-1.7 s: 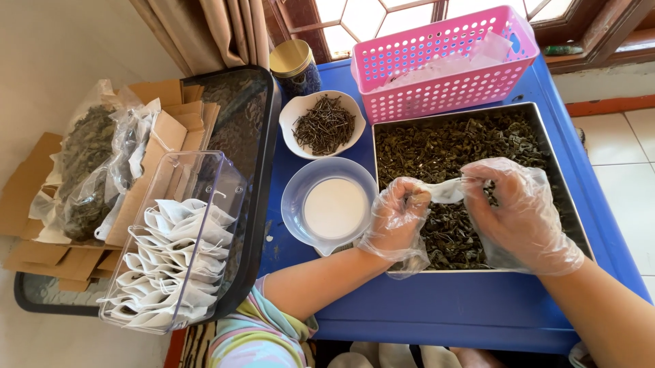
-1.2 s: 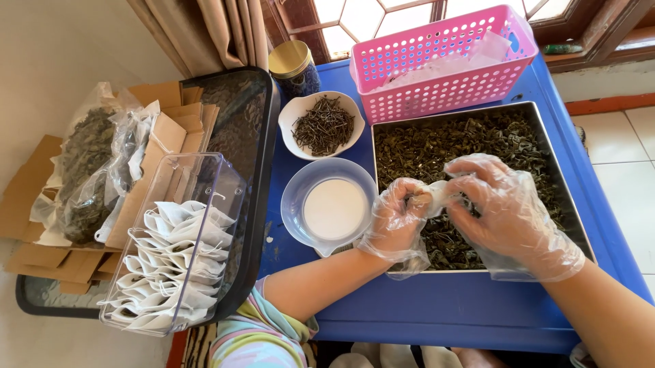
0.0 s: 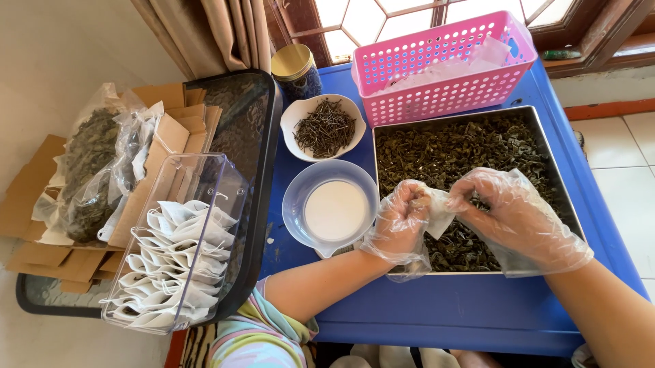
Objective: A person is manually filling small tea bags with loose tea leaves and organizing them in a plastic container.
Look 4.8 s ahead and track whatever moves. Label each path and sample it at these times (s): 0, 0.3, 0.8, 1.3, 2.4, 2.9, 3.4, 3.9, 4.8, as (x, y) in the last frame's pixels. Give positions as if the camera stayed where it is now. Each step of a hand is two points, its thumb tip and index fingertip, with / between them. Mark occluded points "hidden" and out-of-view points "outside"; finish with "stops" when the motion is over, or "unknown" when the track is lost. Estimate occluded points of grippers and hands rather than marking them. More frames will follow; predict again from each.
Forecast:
left hand: (425, 197)/(426, 203) (433, 198)/(430, 204) (435, 200)/(430, 200) (425, 200)/(427, 198) (427, 198)/(427, 198) (432, 206)/(435, 205) (447, 237)/(454, 218) (434, 223)/(415, 224) (421, 215)/(410, 207)
right hand: (456, 202)/(455, 200) (443, 218)/(437, 212) (446, 204)/(442, 208) (455, 199)/(454, 201) (445, 214)/(439, 196) (454, 215)/(429, 219) (456, 217)/(441, 217) (438, 240)/(445, 224) (461, 179)/(457, 170)

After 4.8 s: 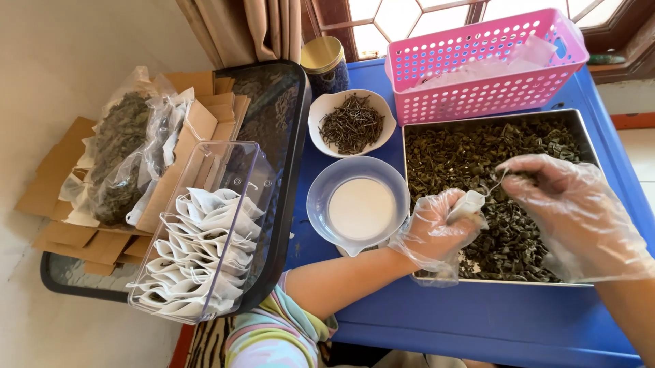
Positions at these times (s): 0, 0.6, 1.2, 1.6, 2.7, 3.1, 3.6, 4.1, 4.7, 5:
left hand: (456, 219)/(444, 210) (456, 213)/(441, 209) (469, 220)/(448, 211) (483, 219)/(455, 219) (469, 221)/(480, 210) (480, 220)/(481, 204) (469, 211)/(475, 198) (475, 214)/(478, 213) (472, 218)/(452, 218) (472, 217)/(475, 215)
right hand: (505, 184)/(500, 174) (525, 181)/(523, 171) (505, 196)/(487, 186) (515, 197)/(498, 181) (497, 198)/(497, 189) (492, 200)/(493, 187) (498, 196)/(499, 187) (487, 203)/(490, 201) (501, 197)/(486, 200) (500, 202)/(478, 204)

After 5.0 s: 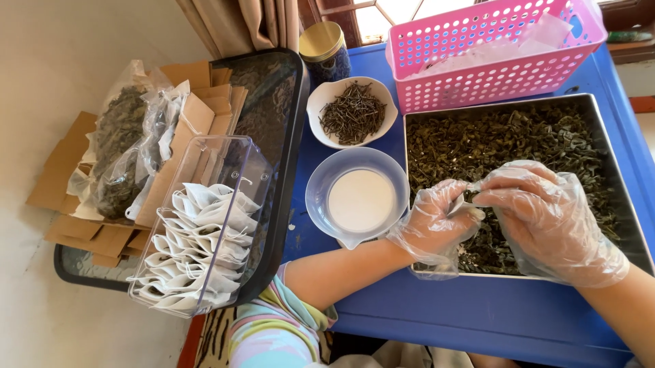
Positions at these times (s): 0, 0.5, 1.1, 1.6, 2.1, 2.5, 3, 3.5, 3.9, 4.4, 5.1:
small white tea bag: (464, 201) (468, 203) (465, 205) (462, 206) (469, 203) (469, 193) (473, 190) (476, 193) (478, 198) stops
left hand: (473, 211)/(477, 209) (474, 215)/(465, 216) (482, 213)/(455, 216) (490, 216)/(490, 216) (468, 204)/(482, 174) (466, 192)/(465, 177) (465, 192)/(465, 185) (465, 193)/(464, 191) stops
right hand: (501, 196)/(478, 198) (511, 188)/(481, 188) (496, 194)/(491, 194) (478, 212)/(470, 211) (489, 197)/(473, 183) (489, 193)/(486, 179) (497, 187)/(493, 179) (507, 193)/(492, 167) (501, 198)/(495, 194) (500, 190)/(498, 186) (493, 196)/(494, 199)

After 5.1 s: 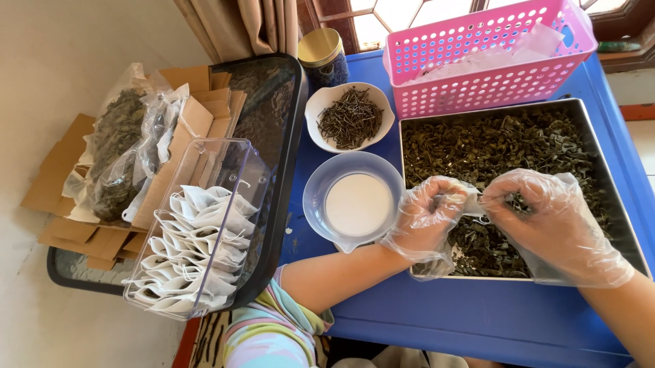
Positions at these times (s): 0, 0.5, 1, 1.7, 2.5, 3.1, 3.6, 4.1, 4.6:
right hand: (489, 198)/(490, 201) (482, 207)/(480, 208) (478, 211)/(481, 213) (473, 209)/(476, 199) (470, 218)/(465, 213) (471, 208)/(479, 206) (465, 218)/(458, 208) (500, 199)/(476, 190) (494, 195)/(493, 199)

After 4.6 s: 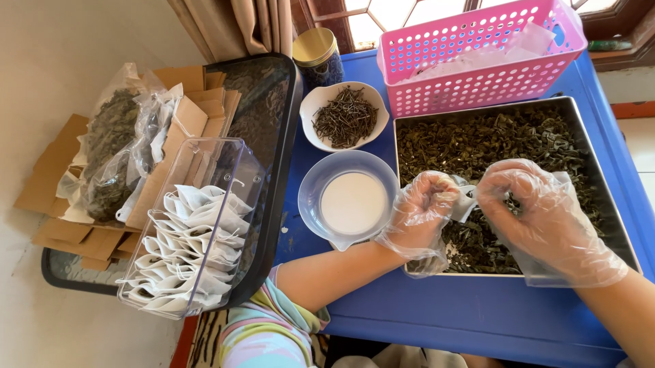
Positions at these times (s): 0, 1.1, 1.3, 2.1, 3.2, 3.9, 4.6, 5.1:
small white tea bag: (464, 201) (459, 205) (458, 205) (455, 186) (456, 177) (452, 178) (462, 189) (462, 191)
left hand: (454, 193)/(452, 189) (457, 202)/(459, 203) (458, 204)/(460, 204) (459, 199)/(456, 183) (452, 187)/(453, 179) (452, 191)/(447, 179) (457, 208)/(456, 192) (459, 211)/(460, 189)
right hand: (485, 192)/(484, 196) (458, 223)/(449, 216) (459, 223)/(441, 213) (490, 191)/(471, 178) (504, 182)/(494, 171) (472, 198)/(477, 194) (510, 183)/(507, 174) (496, 188)/(499, 181)

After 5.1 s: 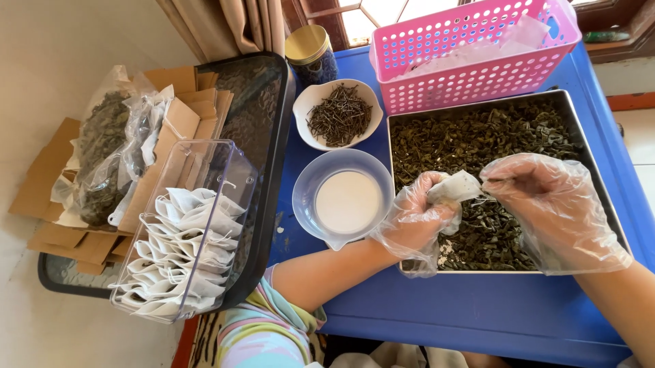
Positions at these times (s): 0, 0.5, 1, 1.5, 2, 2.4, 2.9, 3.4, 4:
small white tea bag: (455, 188) (458, 190) (457, 188) (464, 194) (456, 190) (445, 194) (449, 193) (457, 207) (460, 213)
left hand: (452, 208)/(453, 186) (454, 207)/(454, 190) (454, 209)/(453, 190) (463, 216)/(474, 198) (465, 210)/(473, 187) (457, 208)/(455, 190) (461, 208)/(462, 195) (473, 223)/(458, 221) (471, 228)/(456, 228)
right hand: (488, 185)/(491, 178) (487, 190)/(487, 180) (493, 184)/(488, 187) (493, 188)/(480, 183) (486, 190)/(479, 176) (464, 210)/(478, 198) (503, 177)/(491, 166) (496, 192)/(487, 189) (489, 207)/(466, 196)

